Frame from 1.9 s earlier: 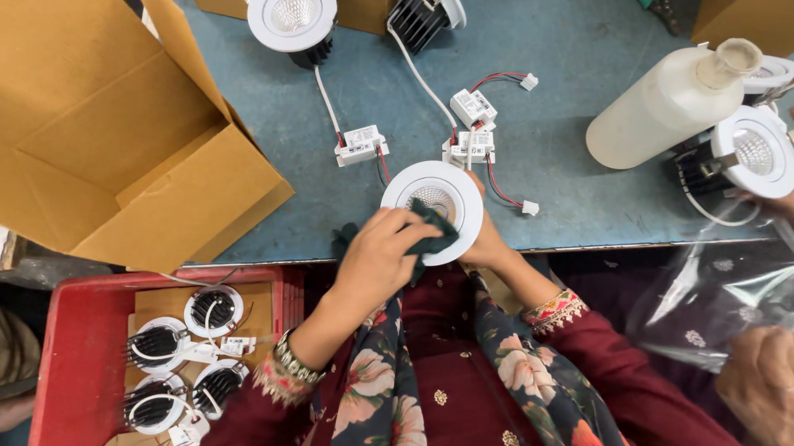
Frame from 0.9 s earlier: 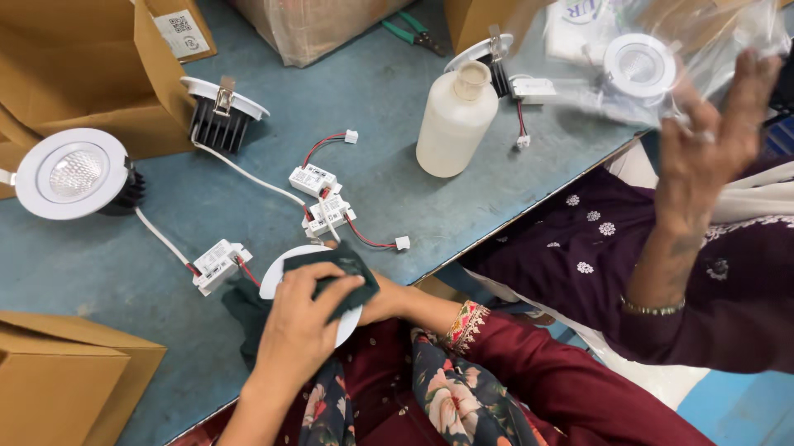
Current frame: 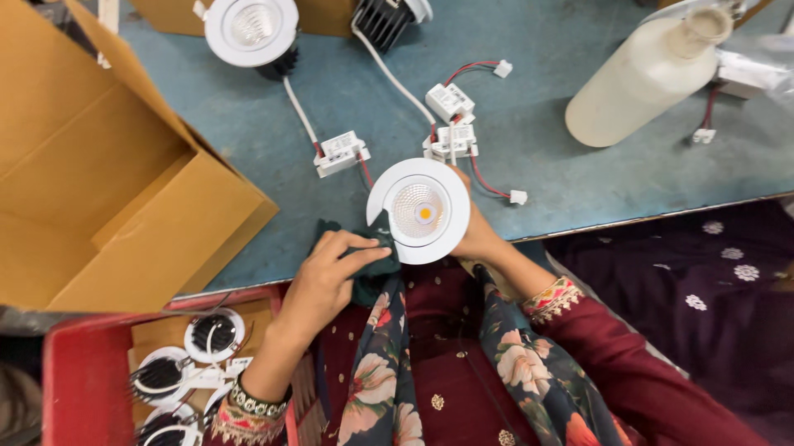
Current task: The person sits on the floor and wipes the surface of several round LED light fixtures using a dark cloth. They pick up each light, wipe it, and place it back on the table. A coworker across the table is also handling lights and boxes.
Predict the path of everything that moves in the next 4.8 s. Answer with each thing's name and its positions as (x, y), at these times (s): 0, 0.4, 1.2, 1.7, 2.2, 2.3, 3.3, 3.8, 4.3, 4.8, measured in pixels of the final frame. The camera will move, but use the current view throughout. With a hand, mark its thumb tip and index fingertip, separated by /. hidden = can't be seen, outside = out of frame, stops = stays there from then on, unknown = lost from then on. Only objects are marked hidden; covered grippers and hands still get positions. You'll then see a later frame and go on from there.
dark green cloth: (370, 258) (430, 240) (448, 245) (417, 251) (356, 236) (362, 200) (351, 235) (344, 238) stops
round white LED downlight: (418, 211) (416, 208) (417, 214) (419, 210) (418, 211) (417, 210) (429, 204) outside outside (696, 171)
left hand: (344, 270)/(383, 249) (426, 215)/(456, 203) (438, 249)/(465, 244) (399, 271)/(433, 267) (340, 219)/(374, 201) (356, 193)/(384, 180) (339, 227)/(344, 206) (327, 230)/(331, 208) stops
right hand: (416, 241)/(425, 177) (420, 241)/(420, 191) (419, 240)/(418, 196) (423, 235)/(420, 194) (423, 240)/(426, 192) (424, 241)/(427, 194) (437, 235)/(451, 172) outside outside (643, 176)/(729, 177)

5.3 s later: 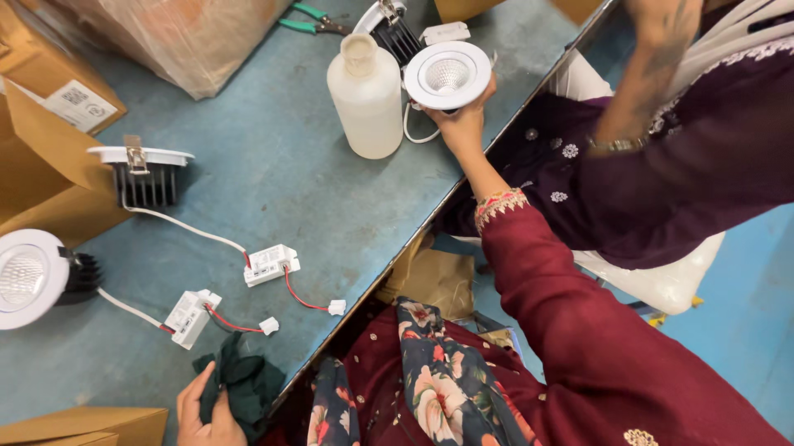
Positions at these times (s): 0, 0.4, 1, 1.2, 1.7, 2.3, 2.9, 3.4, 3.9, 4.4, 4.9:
dark green cloth: (243, 382) (248, 380) (248, 379) (241, 385) (245, 386) (241, 382) (234, 387) (237, 385) (222, 382) (276, 363) (285, 373)
round white LED downlight: (447, 78) (452, 74) (487, 77) (487, 77) (495, 71) (470, 58) (458, 78) (456, 71) stops
translucent white plastic bottle: (366, 99) (366, 99) (366, 99) (366, 99) (366, 99) (366, 99) (366, 99) (366, 99) (355, 133) (274, 253) (273, 230)
left hand: (224, 391)/(213, 371) (228, 384)/(219, 365) (228, 385)/(217, 367) (224, 387)/(212, 371) (223, 388)/(211, 371) (222, 387)/(212, 368) (215, 391)/(201, 371) (218, 392)/(204, 371) (192, 380)/(174, 368) (242, 345)/(231, 324) (249, 351)/(244, 331)
right hand: (421, 105)/(483, 67) (429, 110)/(490, 73) (430, 142)/(481, 104) (442, 133)/(487, 112) (481, 81)/(524, 96) (439, 73)/(513, 45) (437, 125)/(505, 71) (375, 160)/(426, 95) (328, 169)/(367, 98) (276, 278)/(241, 238) (269, 269)/(219, 274)

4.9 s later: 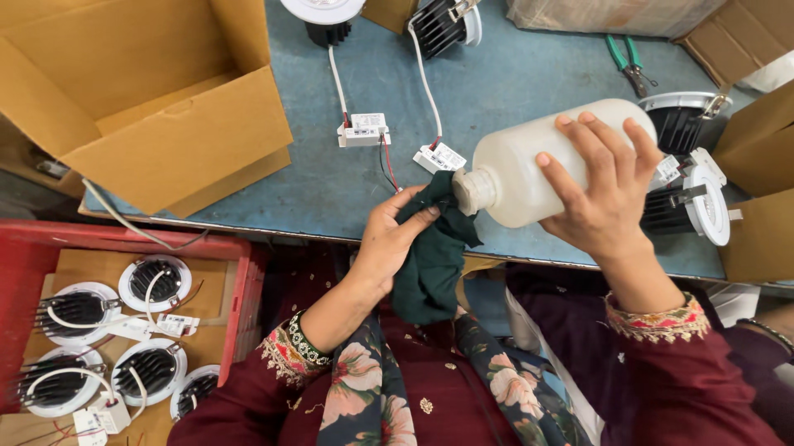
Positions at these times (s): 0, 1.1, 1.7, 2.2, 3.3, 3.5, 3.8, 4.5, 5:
dark green cloth: (433, 248) (361, 220) (369, 222) (366, 226) (474, 215) (461, 207) (474, 234) (445, 236) (448, 212)
round white LED downlight: (447, 22) (447, 22) (456, 7) (457, 11) (450, 196) (452, 205) (458, 200) stops
translucent white plastic bottle: (558, 164) (601, 102) stops
left hand: (437, 209)/(442, 193) (348, 189)/(352, 168) (349, 194)/(354, 173) (350, 196)/(355, 176) (460, 218)/(495, 202) (454, 194)/(486, 176) (453, 236)/(489, 215) (436, 233)/(470, 214) (446, 199)/(472, 181)
right hand: (526, 182)/(543, 152) (571, 107)/(653, 93) (425, 3)/(453, 32) (441, 25)/(443, 32) (454, 224)/(470, 182) (453, 223)/(478, 176) (461, 222)/(477, 176) (465, 234)/(488, 179) (464, 240)/(487, 185)

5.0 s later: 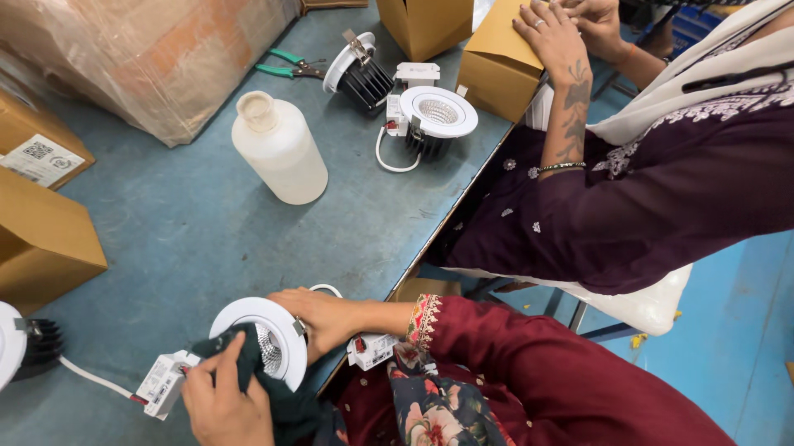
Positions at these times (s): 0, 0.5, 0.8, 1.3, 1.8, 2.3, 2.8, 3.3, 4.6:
dark green cloth: (258, 378) (257, 435) (290, 432) outside outside (230, 336) (246, 335) (208, 418) (232, 353)
round white LED downlight: (261, 347) (258, 372) (251, 363) (237, 384) (241, 362) (262, 360) (243, 359) (230, 362) (246, 356)
left hand: (250, 367)/(242, 341) (240, 416)/(222, 403) (260, 391)/(228, 377) (257, 399)/(235, 379) (236, 414)/(217, 400) (268, 335)/(233, 306) (275, 346)/(253, 306) (254, 412)/(222, 387) (237, 337)/(213, 307)
right hand: (300, 369)/(261, 320) (293, 370)/(251, 326) (290, 370)/(253, 322) (287, 386)/(253, 328) (285, 375)/(250, 319) (285, 374)/(254, 318) (284, 368)/(261, 329) (289, 369)/(263, 316) (290, 364)/(267, 319)

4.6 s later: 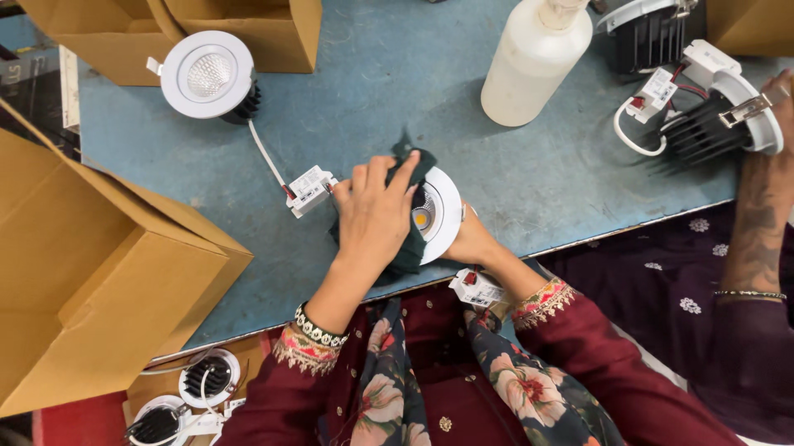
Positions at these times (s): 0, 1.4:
dark green cloth: (403, 204) (376, 272)
left hand: (413, 194)/(414, 156) (378, 290)/(388, 252)

